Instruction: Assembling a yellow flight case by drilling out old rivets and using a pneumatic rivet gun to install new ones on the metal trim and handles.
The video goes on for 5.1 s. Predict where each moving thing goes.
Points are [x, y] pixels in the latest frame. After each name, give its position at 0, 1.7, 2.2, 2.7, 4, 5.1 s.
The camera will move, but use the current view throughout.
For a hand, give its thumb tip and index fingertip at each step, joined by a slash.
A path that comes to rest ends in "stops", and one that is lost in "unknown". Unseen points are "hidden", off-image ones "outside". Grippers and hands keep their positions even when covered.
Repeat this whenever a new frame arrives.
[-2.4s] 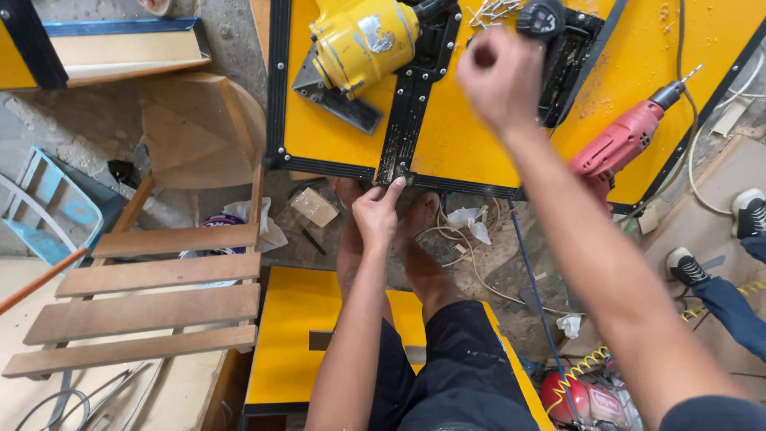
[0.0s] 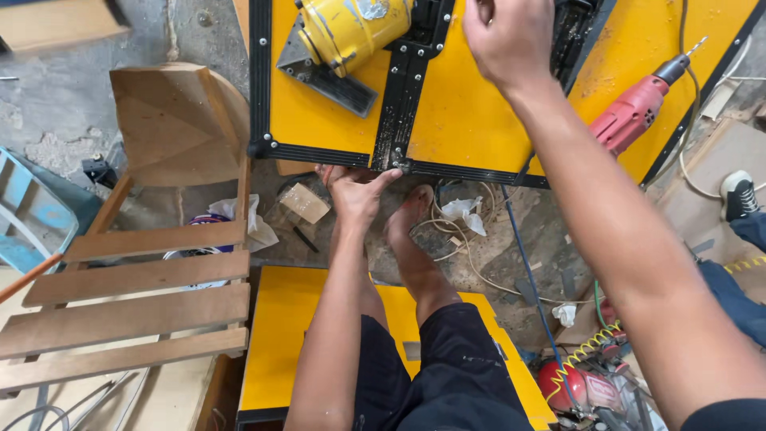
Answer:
bunch of silver rivets: outside outside hidden hidden [482, 199] hidden
left hand: [399, 173]/[381, 178] [395, 168]/[385, 180] [393, 170]/[385, 180] [392, 182]/[385, 184] [475, 172]/[484, 190] [484, 174]/[474, 180]
right hand: outside/[485, 16] [502, 6]/outside unknown

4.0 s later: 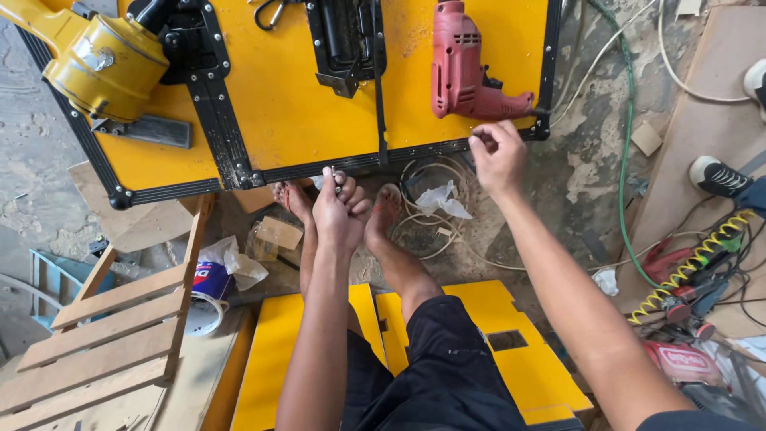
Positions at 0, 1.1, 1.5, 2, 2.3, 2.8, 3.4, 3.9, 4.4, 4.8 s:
bunch of silver rivets: [339, 189] hidden hidden hidden hidden hidden hidden [385, 220] [378, 222] [372, 224]
silver rivet: hidden hidden hidden hidden hidden hidden [455, 168] [455, 169] [448, 154] [450, 145]
left hand: [328, 166]/[341, 179] [344, 164]/[340, 172] [343, 164]/[337, 171] [360, 166]/[348, 178] [397, 201]/[406, 218] [428, 198]/[431, 217] [395, 206]/[407, 216] [389, 203]/[394, 212] [377, 204]/[393, 206] [368, 201]/[392, 211]
right hand: [472, 137]/[473, 133] [456, 148]/[455, 144] [455, 146]/[456, 143] [455, 156]/[460, 143] [408, 233]/[407, 213] [425, 223]/[424, 215] [457, 170]/[461, 170] [459, 160]/[460, 160] [452, 157]/[452, 157] [448, 153]/[448, 154]

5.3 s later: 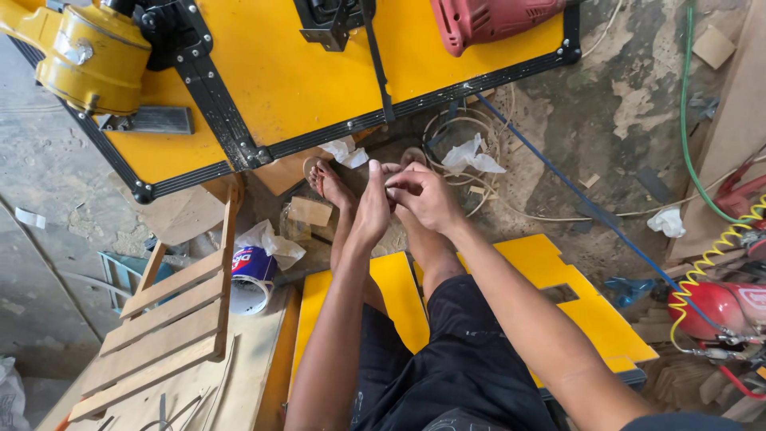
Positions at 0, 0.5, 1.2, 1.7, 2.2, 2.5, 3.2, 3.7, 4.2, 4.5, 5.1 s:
black metal corner bracket: [327, 37] [327, 37] [327, 37] [327, 37] [327, 37] [327, 37] [327, 37] [327, 37] [270, 144] [269, 179] [241, 158]
bunch of silver rivets: hidden hidden hidden hidden hidden hidden [290, 107] [287, 48] stops
silver rivet: hidden [372, 166] [351, 132] [349, 130] [348, 130] [349, 125] hidden hidden hidden hidden [336, 124]
left hand: [374, 155]/[403, 162] [341, 162]/[365, 175] [305, 166]/[331, 177] [309, 178]/[332, 188] [305, 179]/[328, 189] [307, 190]/[328, 202] [254, 71]/[279, 74] [201, 118]/[205, 108] [222, 182]/[209, 163] [230, 181]/[218, 157] [238, 171]/[229, 149]
right hand: [387, 190]/[382, 182] [382, 154]/[380, 152] [357, 137]/[357, 135] [355, 135]/[355, 135] [353, 138]/[353, 134] [353, 133]/[357, 130] [413, 168]/[413, 168] [351, 89]/[351, 68] [275, 142]/[274, 148] [256, 172]/[263, 168] [275, 174]/[274, 168]

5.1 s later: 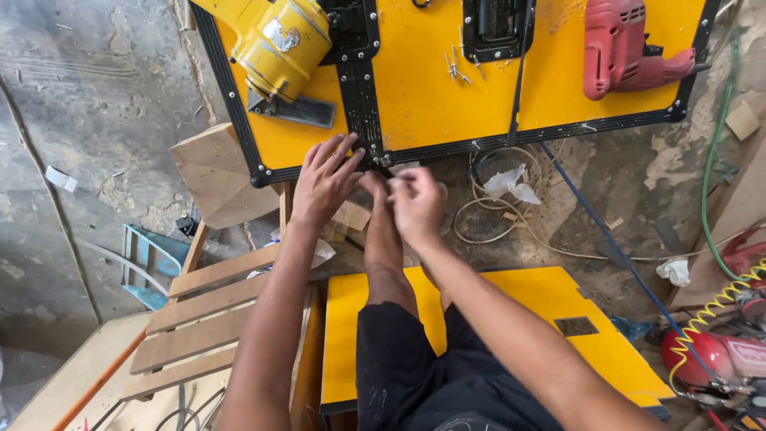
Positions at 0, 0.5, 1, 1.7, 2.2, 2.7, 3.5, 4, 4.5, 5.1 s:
red electric drill: [618, 48] [617, 52] [612, 47] [403, 215] [382, 185] [367, 189] [387, 196] [390, 211] [381, 199] [381, 203]
right hand: [402, 180]/[402, 174] [570, 108]/[627, 34] [592, 94]/[626, 23] [402, 264]/[410, 191] [376, 235]/[390, 166] [362, 237]/[376, 169] [378, 239]/[390, 167] [386, 255]/[398, 187] [374, 247]/[389, 180] [376, 252]/[384, 183]

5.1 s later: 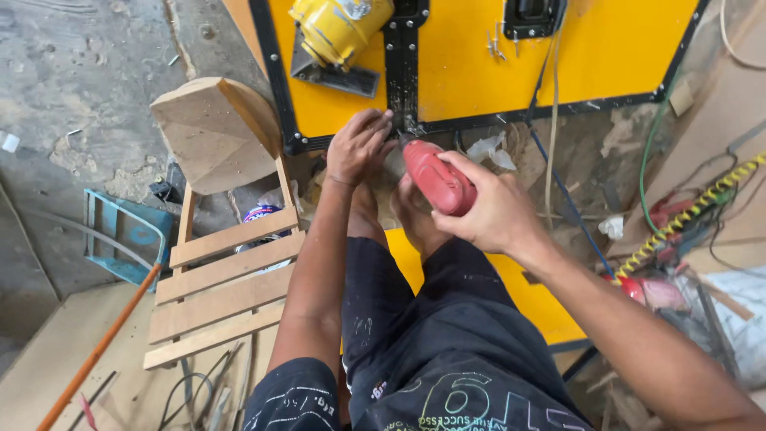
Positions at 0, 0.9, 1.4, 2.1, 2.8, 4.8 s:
red electric drill: [438, 178] [427, 179] [470, 193] [433, 177] [413, 187] hidden
left hand: [402, 139]/[393, 125] [404, 140]/[394, 122] [402, 143]/[391, 122] [397, 140]/[391, 121] [391, 137]/[390, 123] [397, 144]/[378, 132]
right hand: [434, 223]/[439, 158] [433, 211]/[435, 159] [476, 233]/[482, 165] [441, 213]/[436, 153] [407, 225]/[409, 161] unknown

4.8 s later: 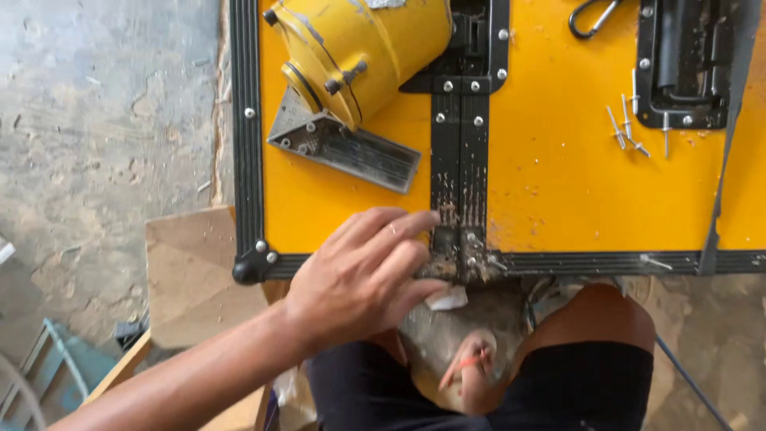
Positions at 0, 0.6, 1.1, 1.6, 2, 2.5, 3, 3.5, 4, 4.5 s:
black metal corner bracket: [443, 254] [441, 262] [436, 264] [433, 267] [434, 274] [439, 277] [441, 273] [438, 270] stops
silver rivet: hidden hidden hidden hidden [472, 277] [449, 263] [452, 268] stops
silver rivet: hidden hidden hidden hidden hidden hidden hidden [606, 104] [469, 290] [456, 275]
left hand: [451, 288]/[413, 262] [451, 288]/[440, 249] [443, 292]/[430, 254] [443, 295]/[424, 258] [451, 299]/[430, 257] [452, 296]/[427, 270] [455, 298]/[426, 266] [452, 297]/[423, 262] [457, 294]/[426, 262] [456, 286]/[429, 263]

